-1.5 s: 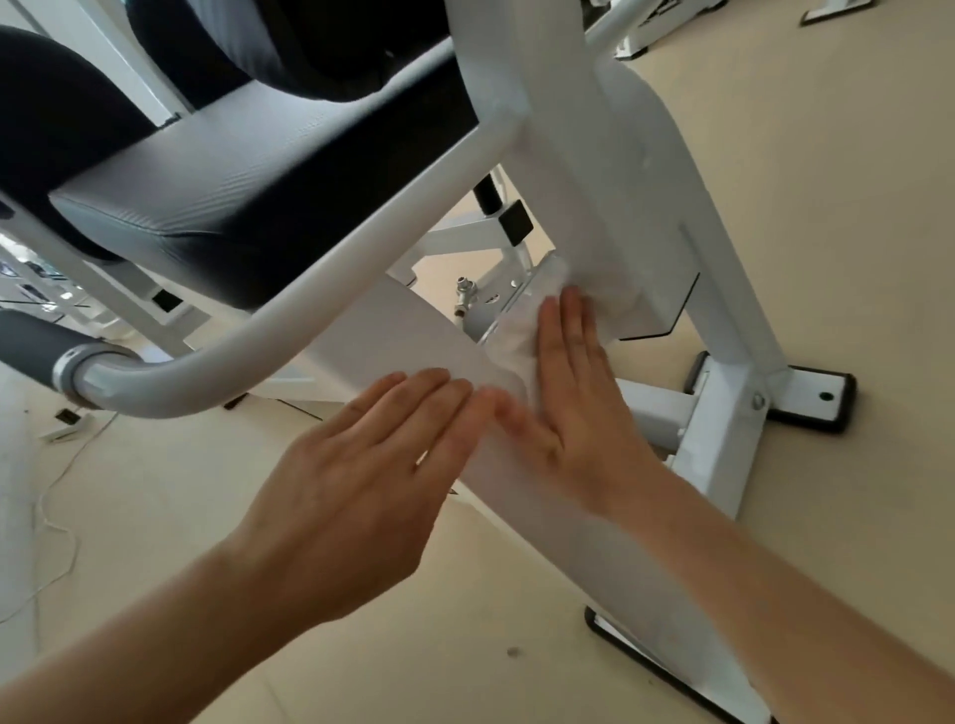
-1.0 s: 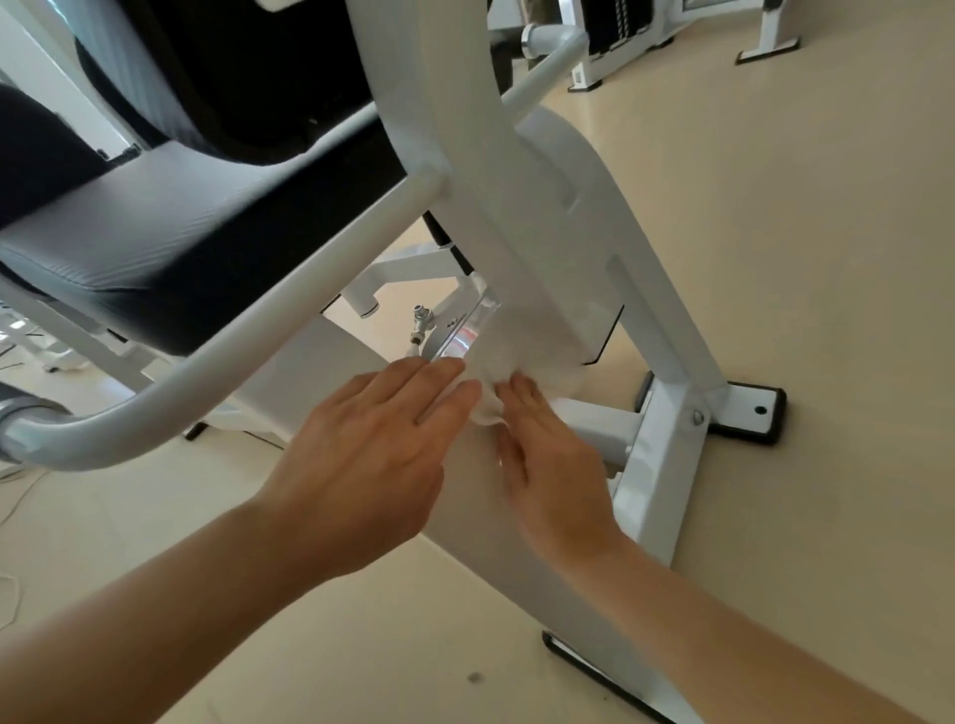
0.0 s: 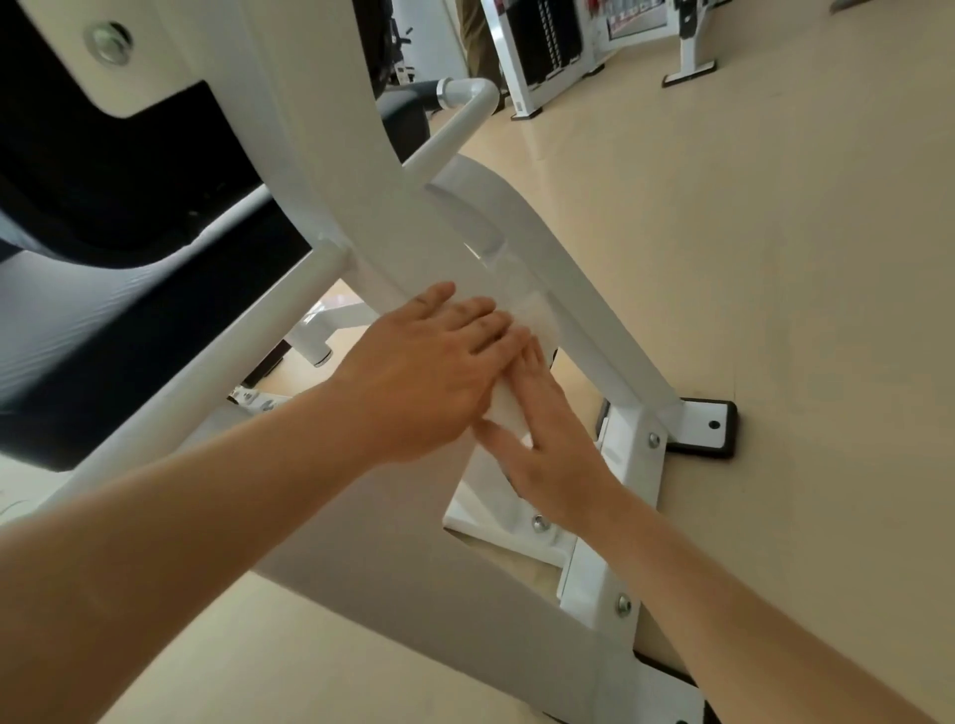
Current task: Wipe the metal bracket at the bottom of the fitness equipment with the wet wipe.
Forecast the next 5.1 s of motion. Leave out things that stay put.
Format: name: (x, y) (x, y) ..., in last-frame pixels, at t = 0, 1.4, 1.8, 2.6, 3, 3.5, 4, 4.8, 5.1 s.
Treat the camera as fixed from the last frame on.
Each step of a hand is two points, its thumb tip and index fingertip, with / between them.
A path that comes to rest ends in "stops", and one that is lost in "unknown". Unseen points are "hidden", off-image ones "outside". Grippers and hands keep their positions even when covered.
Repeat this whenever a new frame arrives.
white wet wipe: (525, 331) hidden hidden (562, 241) (585, 262) (637, 312) (698, 411) (610, 323) (510, 219)
left hand: (488, 373)/(500, 326) (494, 308)/(496, 302) (498, 326)/(517, 296) (549, 303)/(541, 286) (554, 307)/(577, 251) (619, 364)/(643, 316) (626, 362)/(641, 318) (615, 335)/(622, 295) (528, 219)/(503, 160)
right hand: (464, 410)/(489, 324) (424, 354)/(471, 282) (494, 330)/(474, 315) (536, 268)/(540, 249) (555, 300)/(568, 272) (611, 354)/(636, 328) (681, 415)/(693, 396) (626, 326)/(634, 285) (592, 315)/(582, 270)

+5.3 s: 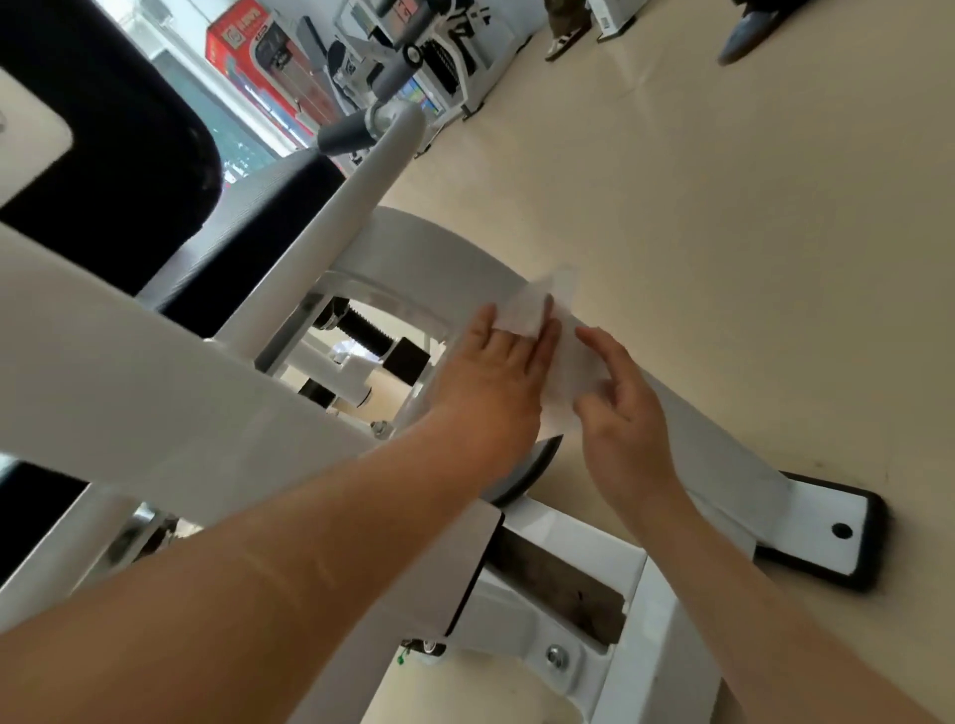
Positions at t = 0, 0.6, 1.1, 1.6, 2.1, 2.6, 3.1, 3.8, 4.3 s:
white wet wipe: (537, 311) (363, 424) (226, 398) outside outside (54, 695) outside (124, 443) outside
left hand: (553, 381)/(555, 298) (377, 534)/(392, 455) (264, 532)/(243, 424) (118, 662)/(97, 563) outside outside outside (138, 545)/(129, 424) outside
right hand: (578, 397)/(565, 329) (389, 549)/(367, 430) (337, 590)/(291, 469) (104, 702)/outside outside outside/(7, 638) outside (135, 576)/(121, 425) outside

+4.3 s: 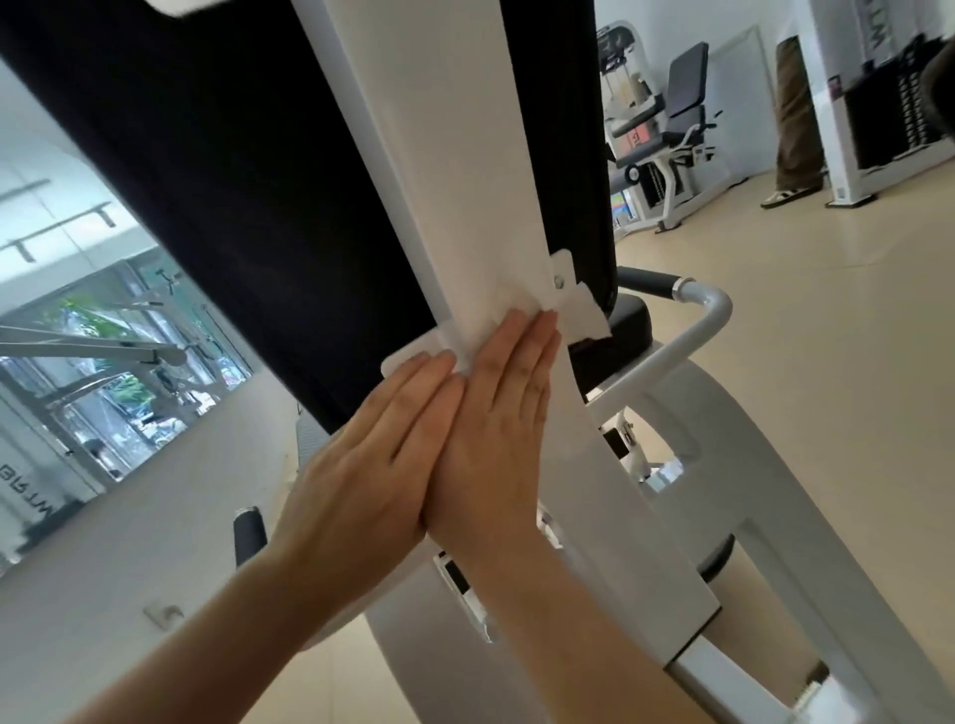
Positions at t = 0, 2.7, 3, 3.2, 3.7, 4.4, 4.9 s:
white wet wipe: (555, 316) hidden outside outside outside (243, 5) (428, 323)
left hand: (433, 452)/(448, 378) outside outside outside outside outside (604, 239)/(440, 222)

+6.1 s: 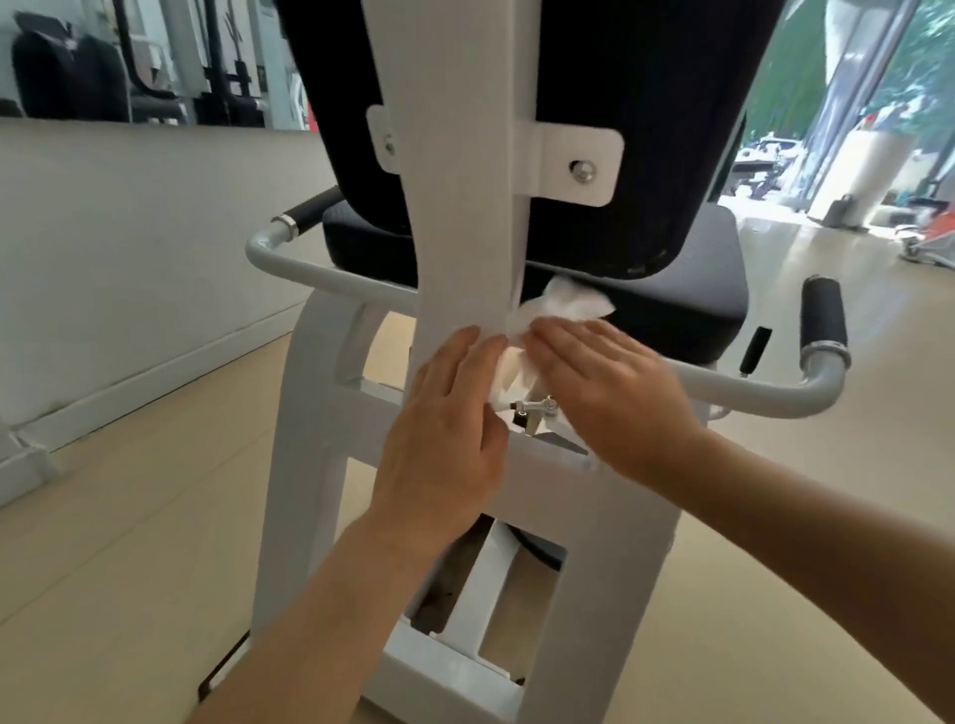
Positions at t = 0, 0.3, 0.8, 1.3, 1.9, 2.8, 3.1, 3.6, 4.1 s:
white wet wipe: (555, 309) (528, 304) (776, 350) (837, 343) (679, 409) (520, 610) (571, 592) (551, 621) outside
left hand: (496, 403)/(497, 330) (537, 370)/(550, 300) (797, 418)/(795, 368) (828, 434)/(849, 364) (638, 508)/(654, 418) (569, 667)/(574, 645) (624, 610)/(596, 579) (616, 668)/(552, 616) outside/(520, 708)
right hand: (556, 369)/(536, 339) (533, 361)/(537, 322) (796, 393)/(790, 369) (839, 419)/(825, 371) (681, 494)/(664, 418) (574, 705)/(550, 617) (632, 648)/(598, 596) (638, 701)/(599, 675) outside

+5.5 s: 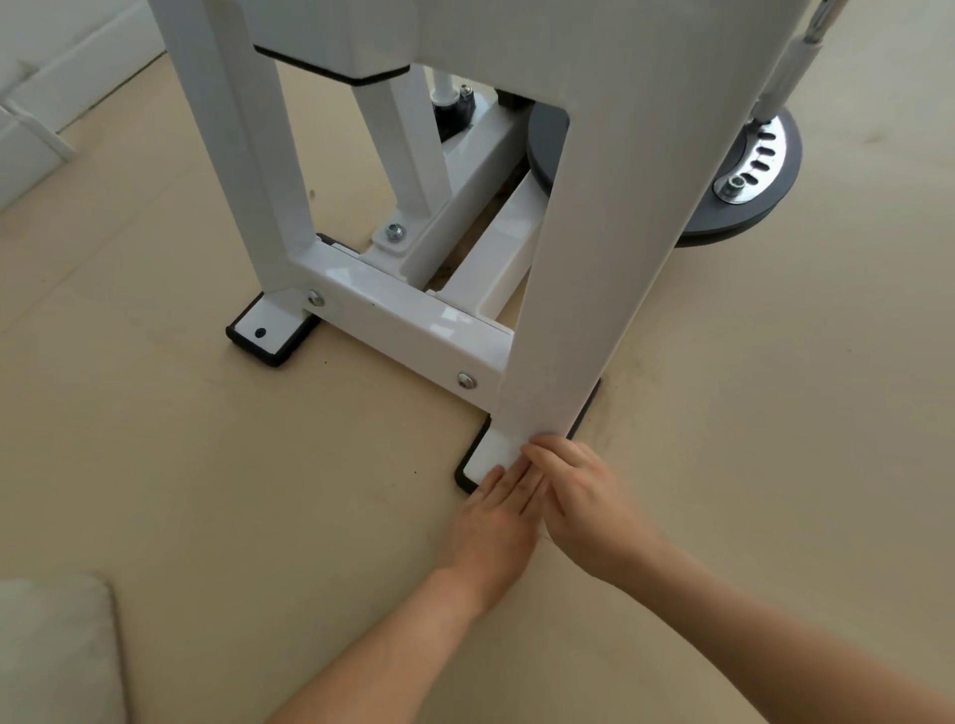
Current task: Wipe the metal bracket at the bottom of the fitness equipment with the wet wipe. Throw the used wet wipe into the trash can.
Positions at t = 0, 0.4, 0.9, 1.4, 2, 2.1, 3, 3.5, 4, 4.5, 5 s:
white wet wipe: hidden (508, 452) (564, 456) (548, 461) (508, 473) (499, 479) (469, 447) (388, 400) outside hidden hidden
left hand: (527, 523)/(539, 477) (513, 509)/(520, 469) (561, 472)/(567, 448) (529, 473)/(541, 458) (478, 529)/(480, 498) (466, 519)/(479, 473) (447, 519)/(446, 450) (391, 388)/(417, 388) outside unknown
right hand: (552, 489)/(523, 459) (575, 500)/(553, 461) (584, 423)/(582, 424) (547, 461)/(579, 418) (488, 548)/(492, 495) (491, 519)/(503, 465) (465, 499)/(449, 463) (391, 375)/(401, 353) outside unknown

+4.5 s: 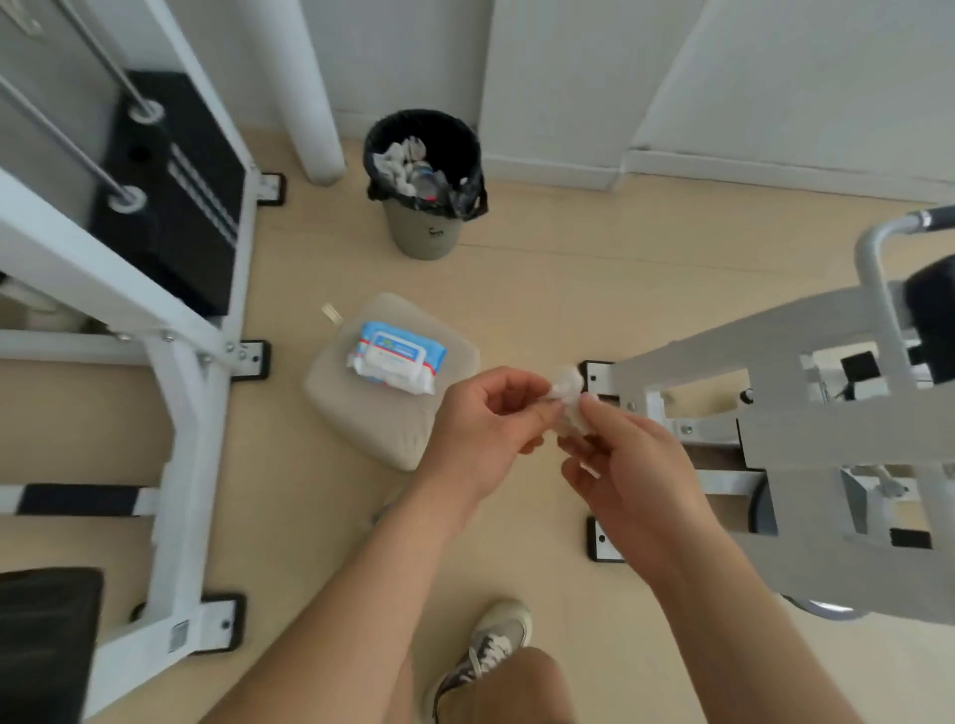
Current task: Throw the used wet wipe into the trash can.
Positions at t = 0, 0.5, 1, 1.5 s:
white wet wipe: (567, 400) (482, 222) (363, 93) (416, 16)
left hand: (558, 402)/(551, 391) (503, 234)/(490, 217) (357, 83)/(369, 86) (412, 9)/(408, 10)
right hand: (576, 398)/(554, 403) (493, 227)/(494, 225) (366, 104)/(370, 95) (444, 15)/(432, 1)

